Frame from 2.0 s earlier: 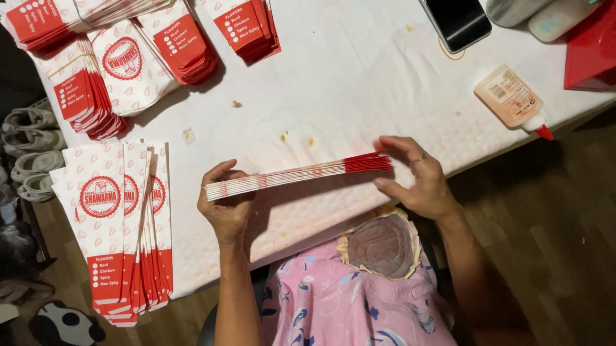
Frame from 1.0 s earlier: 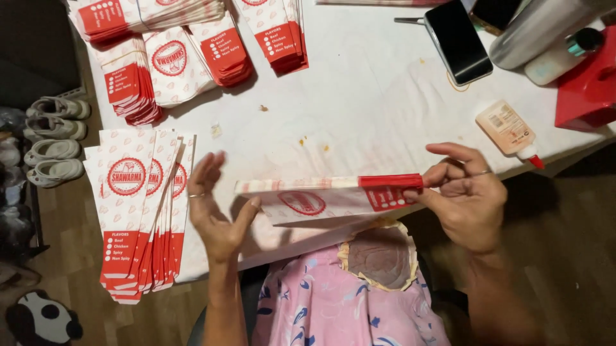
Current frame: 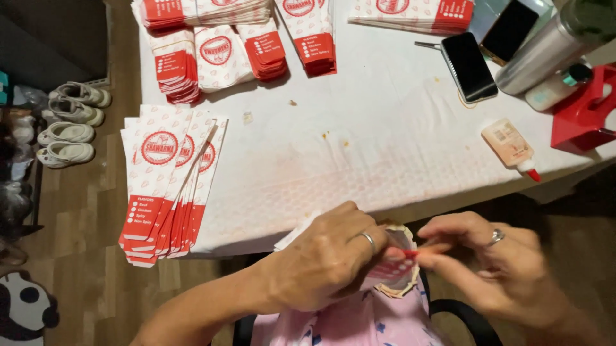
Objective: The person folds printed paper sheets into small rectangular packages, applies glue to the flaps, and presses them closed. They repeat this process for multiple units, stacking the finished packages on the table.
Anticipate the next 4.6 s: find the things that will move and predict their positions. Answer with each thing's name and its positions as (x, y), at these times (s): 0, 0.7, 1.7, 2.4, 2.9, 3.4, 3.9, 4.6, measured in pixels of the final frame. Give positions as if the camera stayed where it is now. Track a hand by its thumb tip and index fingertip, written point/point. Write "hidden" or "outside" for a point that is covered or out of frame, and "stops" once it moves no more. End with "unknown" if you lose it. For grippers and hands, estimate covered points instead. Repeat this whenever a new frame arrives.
squared stack of red and white shawarma wrappers: (371, 264) (364, 257) (366, 9) (413, 13) stops
red and white shawarma wrapper: (155, 168) (155, 168) (155, 168) (246, 155) (317, 143) (359, 141) (363, 136) (368, 145)
red and white shawarma wrapper: hidden hidden hidden (217, 158) (282, 150) (319, 141) (323, 138) (323, 138)
shawarma wrapper with faded logo: hidden hidden hidden hidden (250, 163) (283, 154) (309, 137) (309, 137)
small bunch of shawarma wrappers: hidden hidden hidden hidden (234, 167) (246, 161) stops
left hand: (395, 263)/(375, 255) (349, 226)/(367, 217) (142, 197)/(122, 180) (251, 188)/(232, 171) (297, 192)/(264, 171) (348, 188)/(306, 156) (385, 210)/(381, 197) (382, 205)/(382, 205)
right hand: (419, 266)/(424, 233) (417, 237)/(412, 223) outside (269, 205)/(253, 179) (333, 200)/(326, 169) (374, 201)/(369, 172) (386, 205)/(385, 194) (392, 207)/(393, 204)

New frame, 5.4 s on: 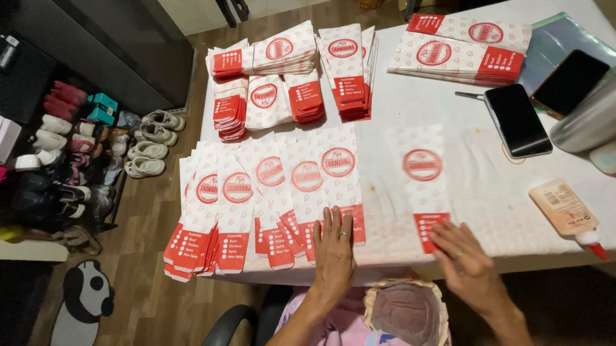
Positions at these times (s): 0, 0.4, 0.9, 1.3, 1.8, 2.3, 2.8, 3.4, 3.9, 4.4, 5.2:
red and white shawarma wrapper: (425, 185) (465, 177) (464, 175) (464, 175) (464, 175) (464, 175) (464, 175) (464, 175) (464, 175) (479, 181) (480, 179)
red and white shawarma wrapper: (341, 182) (400, 179) (402, 176) (404, 185) (403, 186) (402, 190) (401, 190) (403, 190) (415, 185) (441, 184) (443, 186)
left hand: (340, 249)/(351, 216) (402, 243)/(405, 217) (409, 260)/(407, 240) (409, 260)/(408, 252) (406, 254)/(405, 251) (405, 256)/(402, 257) (403, 254)/(402, 251) (399, 255)/(406, 239) (420, 254)/(424, 227) (452, 254)/(454, 229) (371, 204)/(371, 187)
right hand: (434, 255)/(430, 233) (473, 239)/(469, 226) (408, 257)/(411, 238) (417, 257)/(416, 253) (416, 255)/(419, 251) (420, 259)/(418, 257) (416, 256)/(418, 254) (423, 253)/(418, 244) (487, 242)/(489, 229) (506, 248)/(509, 236) (465, 252)/(467, 236)

